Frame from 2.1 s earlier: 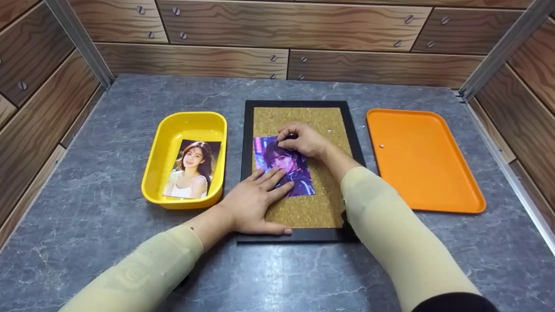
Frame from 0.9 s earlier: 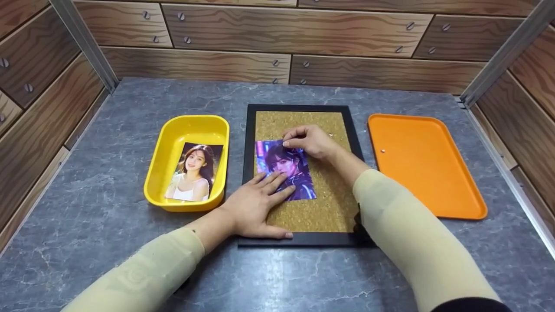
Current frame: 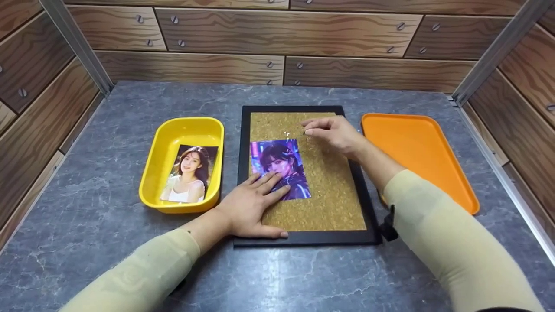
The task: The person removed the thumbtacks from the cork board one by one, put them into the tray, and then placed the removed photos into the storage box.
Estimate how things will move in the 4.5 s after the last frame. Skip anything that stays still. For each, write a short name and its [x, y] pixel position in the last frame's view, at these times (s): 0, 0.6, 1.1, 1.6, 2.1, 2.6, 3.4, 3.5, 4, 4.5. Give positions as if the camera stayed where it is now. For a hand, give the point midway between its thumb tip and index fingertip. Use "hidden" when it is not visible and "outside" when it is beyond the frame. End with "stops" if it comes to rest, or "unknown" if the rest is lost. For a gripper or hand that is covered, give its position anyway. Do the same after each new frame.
small metal thumbtack: [304, 129] [329, 125] [353, 124] [372, 125] [384, 127] [390, 133] [395, 142] [394, 143] [393, 148] [391, 151]
right hand: [312, 137] [335, 133] [358, 131] [377, 131] [388, 133] [394, 137] [398, 145] [397, 146] [395, 150] [394, 153]

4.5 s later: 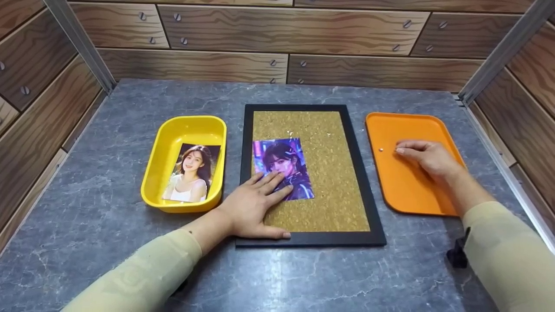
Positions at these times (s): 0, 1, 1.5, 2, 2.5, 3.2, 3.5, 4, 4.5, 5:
right hand: [398, 153] [400, 151] [403, 142] [395, 128] [366, 123] [340, 125] [332, 128] [323, 133] [315, 138] [313, 142]

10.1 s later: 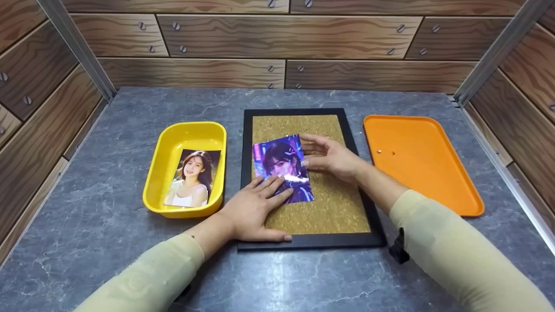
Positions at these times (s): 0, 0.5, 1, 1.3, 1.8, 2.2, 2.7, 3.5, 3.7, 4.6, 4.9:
right hand: [308, 154] [309, 162] [312, 170] [313, 173] [313, 177] [313, 180] [313, 183] stops

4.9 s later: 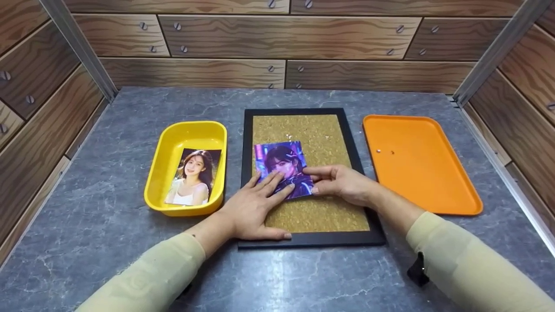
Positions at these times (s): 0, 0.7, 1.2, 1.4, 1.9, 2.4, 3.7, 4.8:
purple neon portrait photo: [284, 170] [285, 168] [287, 166] [290, 165] [297, 154] [303, 138] [287, 133] [254, 138]
left hand: [300, 211] [299, 210] [299, 208] [295, 202] [297, 198] [258, 174] [189, 181] [177, 183]
right hand: [314, 184] [315, 182] [317, 180] [320, 176] [327, 164] [334, 150] [319, 145] [289, 151]

